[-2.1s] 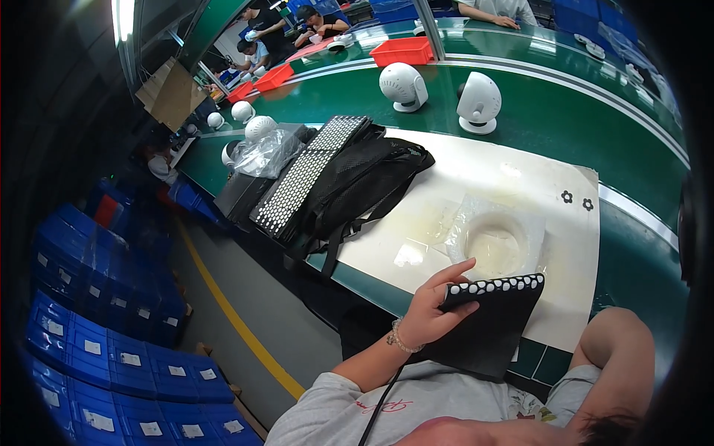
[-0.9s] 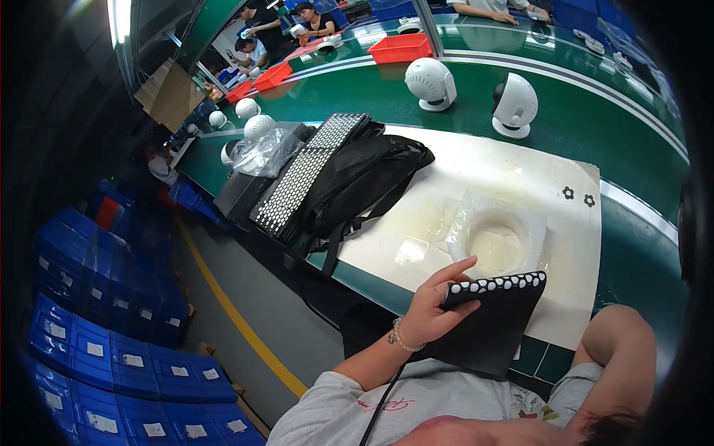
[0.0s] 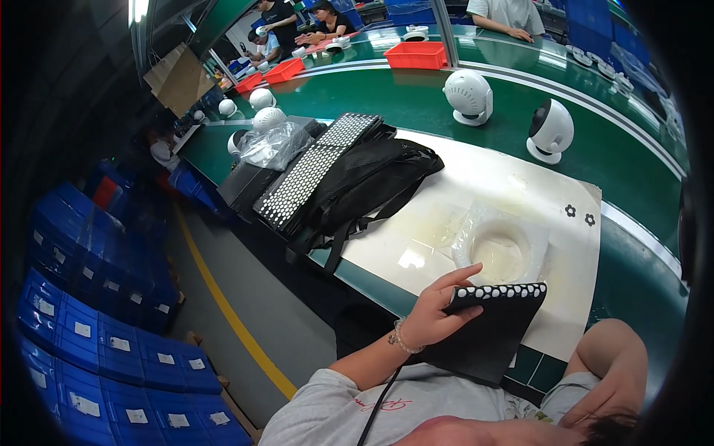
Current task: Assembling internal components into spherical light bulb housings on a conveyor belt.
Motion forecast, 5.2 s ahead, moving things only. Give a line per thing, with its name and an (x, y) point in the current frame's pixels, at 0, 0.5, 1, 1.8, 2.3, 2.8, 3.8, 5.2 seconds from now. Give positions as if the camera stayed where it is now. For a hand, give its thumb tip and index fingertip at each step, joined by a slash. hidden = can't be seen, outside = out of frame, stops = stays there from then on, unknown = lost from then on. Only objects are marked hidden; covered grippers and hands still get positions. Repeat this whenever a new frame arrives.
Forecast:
white spherical housing with stand: (550, 129) (550, 129) (550, 129) (550, 129) (550, 129) (616, 156) (509, 244) (507, 245)
left hand: (474, 312)/(478, 295) (473, 311)/(475, 295) (468, 311)/(471, 294) (468, 311)/(471, 296) (463, 311)/(465, 273) (463, 310)/(465, 272) (455, 320)/(449, 303) (459, 321)/(452, 313)

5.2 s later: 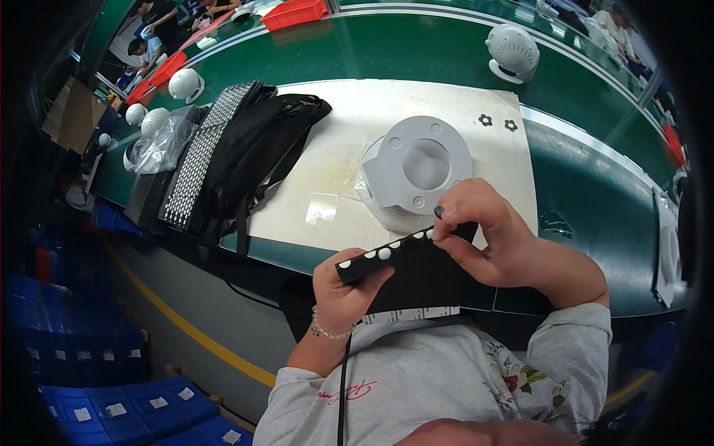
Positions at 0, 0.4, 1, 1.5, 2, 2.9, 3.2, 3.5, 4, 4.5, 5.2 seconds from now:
black sheet of adhesive pads: (415, 277) (416, 282) (435, 266) (437, 267) (437, 266) (426, 271) (428, 265) (431, 264) (436, 261) (436, 264) (434, 269)
white spherical housing with stand: (512, 52) (512, 52) (512, 52) (512, 52) (512, 52) (579, 82) (589, 91) (592, 124) (592, 139) stops
small black round pad: hidden hidden hidden hidden hidden hidden hidden hidden (501, 139) (404, 147) (402, 143)
left hand: (390, 266)/(379, 260) (396, 268)/(384, 262) (412, 257)/(399, 247) (414, 258)/(402, 241) (413, 255)/(402, 246) (395, 271)/(384, 257) (397, 263)/(386, 246) (402, 257)/(387, 233) (408, 254)/(399, 240) (415, 252)/(408, 237) (413, 253)/(409, 238)
right hand: (448, 239)/(444, 218) (435, 243)/(436, 227) (452, 136)/(451, 60) (452, 138)/(458, 54) (461, 143)/(450, 74) (537, 93)/(545, 71) (546, 98)/(558, 78) (546, 139)/(559, 113) (505, 150)/(510, 96) (414, 145)/(391, 100) (438, 202)/(442, 191)

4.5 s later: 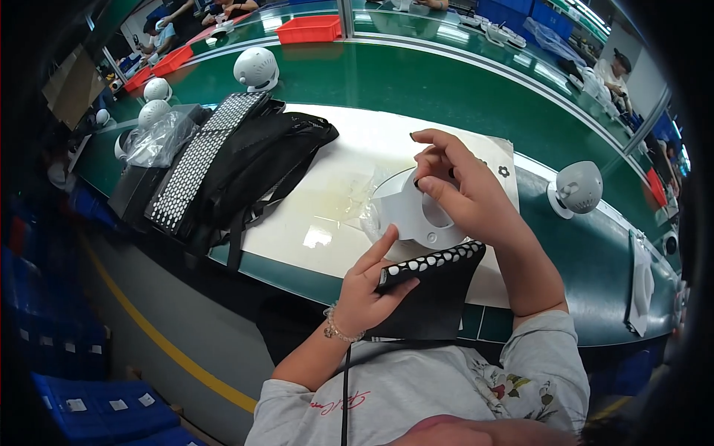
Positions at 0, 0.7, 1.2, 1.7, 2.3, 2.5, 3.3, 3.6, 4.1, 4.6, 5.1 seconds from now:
white spherical housing with stand: (417, 206) (417, 206) (417, 206) (417, 206) (417, 206) (430, 203) (558, 132) (572, 137) stops
white spherical housing with stand: (577, 188) (577, 188) (577, 188) (577, 188) (577, 188) (577, 188) (577, 188) (581, 188) (526, 190) (422, 204) (422, 204)
left hand: (411, 282)/(406, 268) (409, 283)/(407, 269) (408, 279)/(409, 264) (407, 279)/(404, 268) (406, 278)/(404, 265) (406, 279)/(401, 266) (408, 279)/(406, 263) (404, 281)/(402, 261) (407, 285)/(406, 269) (397, 280)/(388, 262) (392, 279)/(389, 270)
right hand: (429, 184)/(414, 139) (443, 238)/(448, 228) (441, 262)/(441, 237) (435, 274)/(438, 266) (468, 240)/(470, 226) (465, 234)/(462, 200) (529, 152)/(531, 153) (541, 205)/(556, 195) (556, 175)/(550, 170) (477, 247)/(473, 215) (472, 261)/(469, 238)

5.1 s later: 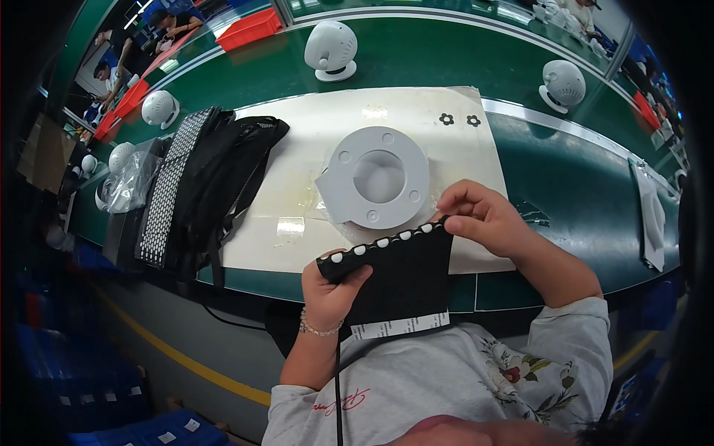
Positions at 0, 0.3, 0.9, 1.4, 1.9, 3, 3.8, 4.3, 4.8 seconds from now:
black sheet of adhesive pads: (399, 275) (400, 275) (402, 279) (401, 275) (414, 277) (411, 278) (408, 279) (406, 281) (408, 287)
left hand: (367, 266)/(360, 258) (368, 267)/(361, 256) (373, 269)/(363, 263) (373, 266)/(363, 263) (391, 272)/(378, 264) (390, 265)/(383, 260) (389, 260)/(384, 244) stops
right hand: (447, 232)/(440, 205) (445, 230)/(450, 216) (435, 234)/(437, 214) (437, 233)/(431, 210) (407, 136)/(405, 53) (393, 183)/(363, 160) (395, 222)/(392, 214) (398, 225)/(390, 207) (400, 256)/(397, 248)

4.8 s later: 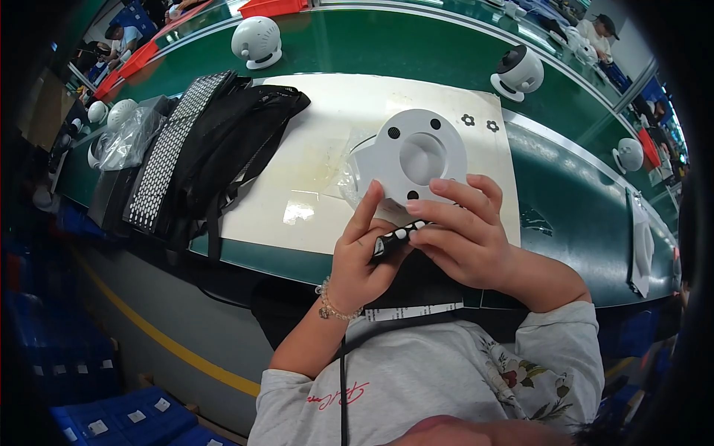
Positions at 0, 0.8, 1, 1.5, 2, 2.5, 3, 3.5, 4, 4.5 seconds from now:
black sheet of adhesive pads: (422, 277) (428, 259) (429, 261) (427, 261) (423, 261) (424, 263) (419, 260) (417, 269) (418, 270) (411, 278)
white spherical housing with stand: (409, 163) (409, 163) (414, 165) (478, 37) (523, 34) stops
white spherical housing with stand: (519, 72) (519, 72) (519, 72) (519, 72) (561, 91) (524, 74) (407, 162) stops
left hand: (399, 247)/(402, 233) (402, 246)/(396, 236) (406, 249)/(393, 248) (404, 251)/(389, 249) (397, 254)/(383, 250) (398, 253)/(393, 233) (389, 252)/(379, 239) (393, 254)/(385, 239) (394, 252)/(386, 240) (396, 258)/(391, 248)
right hand: (422, 243)/(422, 235) (461, 169)/(458, 133) (412, 145)/(401, 106) (460, 72)/(464, 70) (535, 105)/(542, 104) (543, 65)/(540, 54) (472, 161)/(468, 119) (443, 249)/(451, 238) (431, 246)/(437, 233) (415, 250)/(418, 247)

